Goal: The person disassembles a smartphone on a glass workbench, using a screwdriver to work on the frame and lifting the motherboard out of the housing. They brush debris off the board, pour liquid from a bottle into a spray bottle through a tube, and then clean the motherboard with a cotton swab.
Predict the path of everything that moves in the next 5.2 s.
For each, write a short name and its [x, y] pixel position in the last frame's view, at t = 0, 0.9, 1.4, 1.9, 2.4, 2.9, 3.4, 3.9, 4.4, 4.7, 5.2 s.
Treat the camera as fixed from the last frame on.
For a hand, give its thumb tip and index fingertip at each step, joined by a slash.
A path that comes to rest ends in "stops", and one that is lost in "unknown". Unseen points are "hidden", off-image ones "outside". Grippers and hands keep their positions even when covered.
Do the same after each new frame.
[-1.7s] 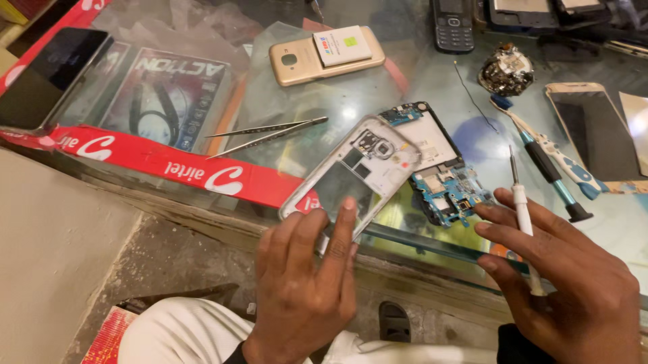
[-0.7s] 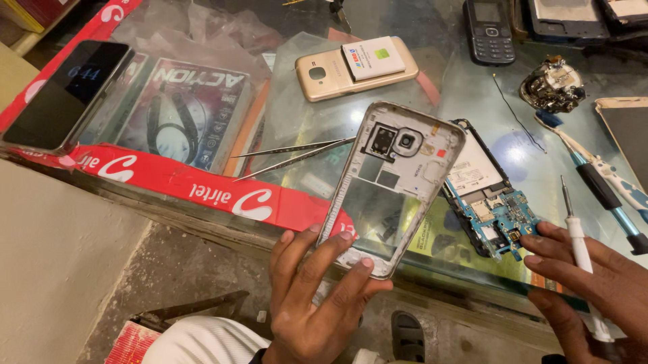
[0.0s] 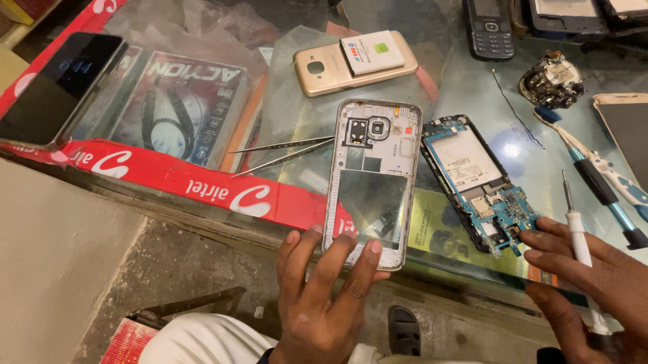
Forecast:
silver-white phone midframe: [373, 184] [370, 179] [299, 131] [298, 123] stops
black phone display chassis: [473, 179] [473, 179] [473, 179] [473, 179] [473, 179] [473, 179] [473, 179] [473, 179] [473, 179] [479, 193] [478, 192]
blue phone motherboard: [498, 213] [498, 213] [498, 213] [498, 213] [498, 225] [599, 345] outside [504, 202] [524, 156] [540, 145] [557, 135]
white-handled screwdriver: [581, 248] [586, 245] [593, 252] [623, 245] [626, 253] outside outside outside outside outside outside
left hand: [382, 270]/[375, 245] [381, 266]/[375, 236] [317, 200]/[312, 177] [453, 247]/[454, 201] [488, 277]/[506, 241] [589, 349]/[606, 361] outside [483, 222]/[487, 209] [434, 217]/[483, 185] [429, 220]/[477, 185] [433, 221]/[475, 186]
right hand: [529, 283]/[533, 256] [533, 286]/[539, 254] [546, 289]/[551, 255] [558, 280]/[576, 246] [559, 285]/[581, 257] [600, 312]/outside [606, 308]/outside outside outside outside outside

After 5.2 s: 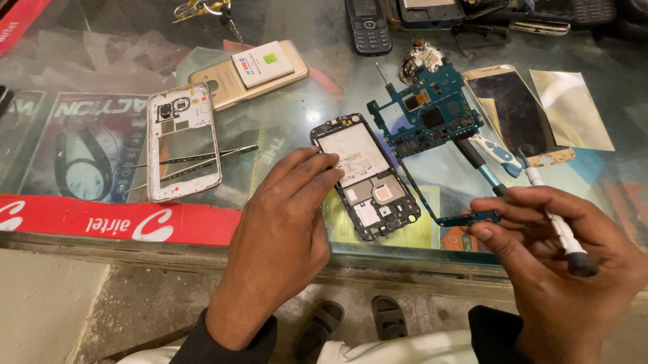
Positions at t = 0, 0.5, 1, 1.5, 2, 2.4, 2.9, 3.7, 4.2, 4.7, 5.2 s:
black phone display chassis: [364, 176] [363, 180] [361, 184] [379, 192] [384, 216] [355, 194] [357, 219] [338, 198] [339, 198] [334, 194] [280, 119]
blue phone motherboard: [427, 113] [463, 97] [449, 95] [455, 95] [470, 111] [478, 96] [478, 103] [472, 93] [467, 87] stops
white-handled screwdriver: [549, 207] [556, 203] [551, 202] [554, 199] [561, 199] [570, 200] [569, 199] hidden hidden hidden [561, 183]
left hand: [309, 209]/[336, 171] [322, 203]/[339, 179] [319, 204]/[334, 187] [341, 209]/[352, 187] [345, 234]/[335, 218] [342, 232]/[317, 227] [323, 293]/[327, 263] [314, 272]/[291, 223] [316, 270]/[312, 238] [296, 241]/[300, 210] [230, 154]/[228, 134]
right hand: [489, 215]/[514, 187] [492, 212]/[523, 197] [487, 212]/[518, 199] [489, 209]/[522, 200] [493, 207]/[531, 199] [498, 212]/[540, 207] [498, 213]/[529, 203] [495, 214]/[516, 204] [501, 216]/[520, 203] [499, 213]/[522, 199] [498, 212]/[524, 199]

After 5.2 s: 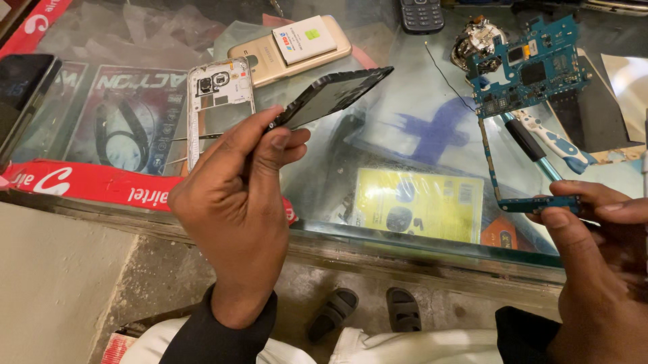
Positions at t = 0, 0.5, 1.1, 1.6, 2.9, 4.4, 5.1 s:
black phone display chassis: [330, 97] [288, 77] [245, 69] stops
blue phone motherboard: [531, 71] [517, 78] [479, 107] [448, 122] [425, 184] [428, 180] [429, 180]
white-handled screwdriver: [645, 184] [643, 199] [613, 201] [608, 221] [508, 242] [481, 237] [495, 241]
left hand: [278, 131]/[278, 110] [225, 97]/[218, 77] [239, 117]/[240, 99] [400, 186]/[346, 108] [419, 200]/[401, 173] [423, 198]/[417, 163] [422, 199]/[417, 169]
right hand: [559, 212]/[594, 199] [545, 216]/[574, 206] [537, 223]/[584, 211] [531, 243]/[568, 233] [499, 237]/[518, 220] [467, 225]/[483, 220] [481, 229]/[498, 222]

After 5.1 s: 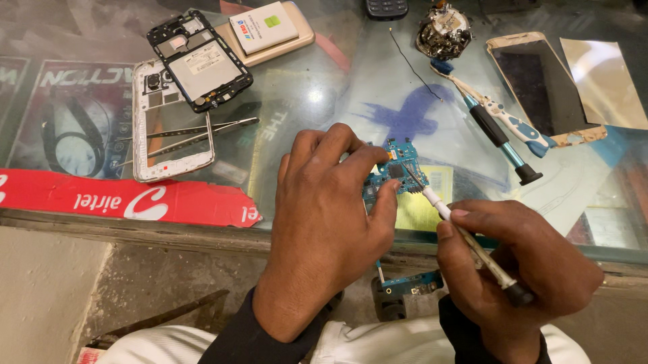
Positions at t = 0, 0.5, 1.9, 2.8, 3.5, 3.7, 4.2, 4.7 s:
blue phone motherboard: [395, 170] [394, 172] [396, 162] [375, 124] [352, 132] [377, 128] [374, 124] [372, 126]
white-handled screwdriver: [462, 229] [565, 196] [488, 207] [488, 216] [493, 239] [540, 222] [531, 206] [522, 199]
left hand: [389, 190]/[383, 159] [386, 184]/[375, 139] [367, 185]/[354, 141] [348, 158]/[328, 98] [328, 148]/[312, 104] [350, 158]/[315, 97] [353, 170]/[328, 104] [347, 170]/[321, 101]
right hand: [448, 217]/[464, 209] [552, 239]/[509, 195] [408, 234]/[441, 241] [419, 256]/[419, 242] [395, 237]/[398, 218] [459, 223]/[481, 211] [439, 241]/[461, 202] [431, 241]/[453, 200]

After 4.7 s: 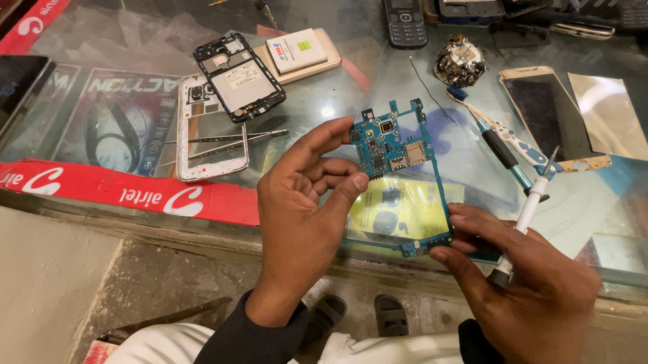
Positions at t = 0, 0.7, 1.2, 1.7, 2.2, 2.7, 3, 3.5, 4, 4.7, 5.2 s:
left hand: [366, 181]/[347, 119] [363, 179]/[351, 128] [366, 180]/[352, 121] [364, 182]/[353, 124] [366, 181]/[354, 128] [362, 179]/[355, 131] [365, 179]/[357, 131] [363, 179]/[358, 133] [365, 178]/[346, 124] [364, 176]/[352, 124] [363, 176]/[351, 127]
right hand: [439, 252]/[461, 214] [430, 254]/[453, 210] [432, 253]/[454, 211] [431, 251]/[455, 208] [431, 250]/[453, 210] [429, 249]/[451, 210] [431, 250]/[452, 211] [430, 249]/[452, 213] [430, 248]/[452, 214] [431, 250]/[452, 212] [427, 255]/[451, 215]

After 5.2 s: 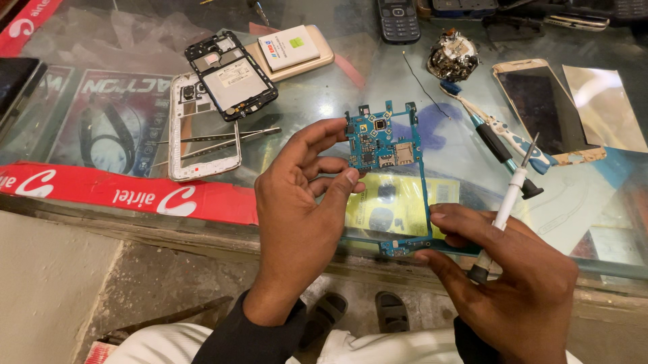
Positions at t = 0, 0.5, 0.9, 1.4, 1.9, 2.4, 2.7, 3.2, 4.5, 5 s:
blue phone motherboard: [384, 141] [386, 130] [356, 123] [385, 116] [387, 105] stops
white-handled screwdriver: [506, 208] [549, 225] [501, 231] [503, 222] [499, 217] stops
left hand: [355, 172]/[342, 122] [360, 175]/[359, 128] [357, 158]/[367, 135] [356, 157]/[364, 159] [358, 178]/[357, 127] [355, 163]/[358, 126] [353, 160]/[356, 125] [360, 181]/[355, 127] stops
right hand: [419, 251]/[443, 209] [458, 237]/[487, 217] [403, 233]/[412, 228] [417, 236]/[427, 209] [415, 231]/[423, 203] [423, 228]/[422, 202] stops

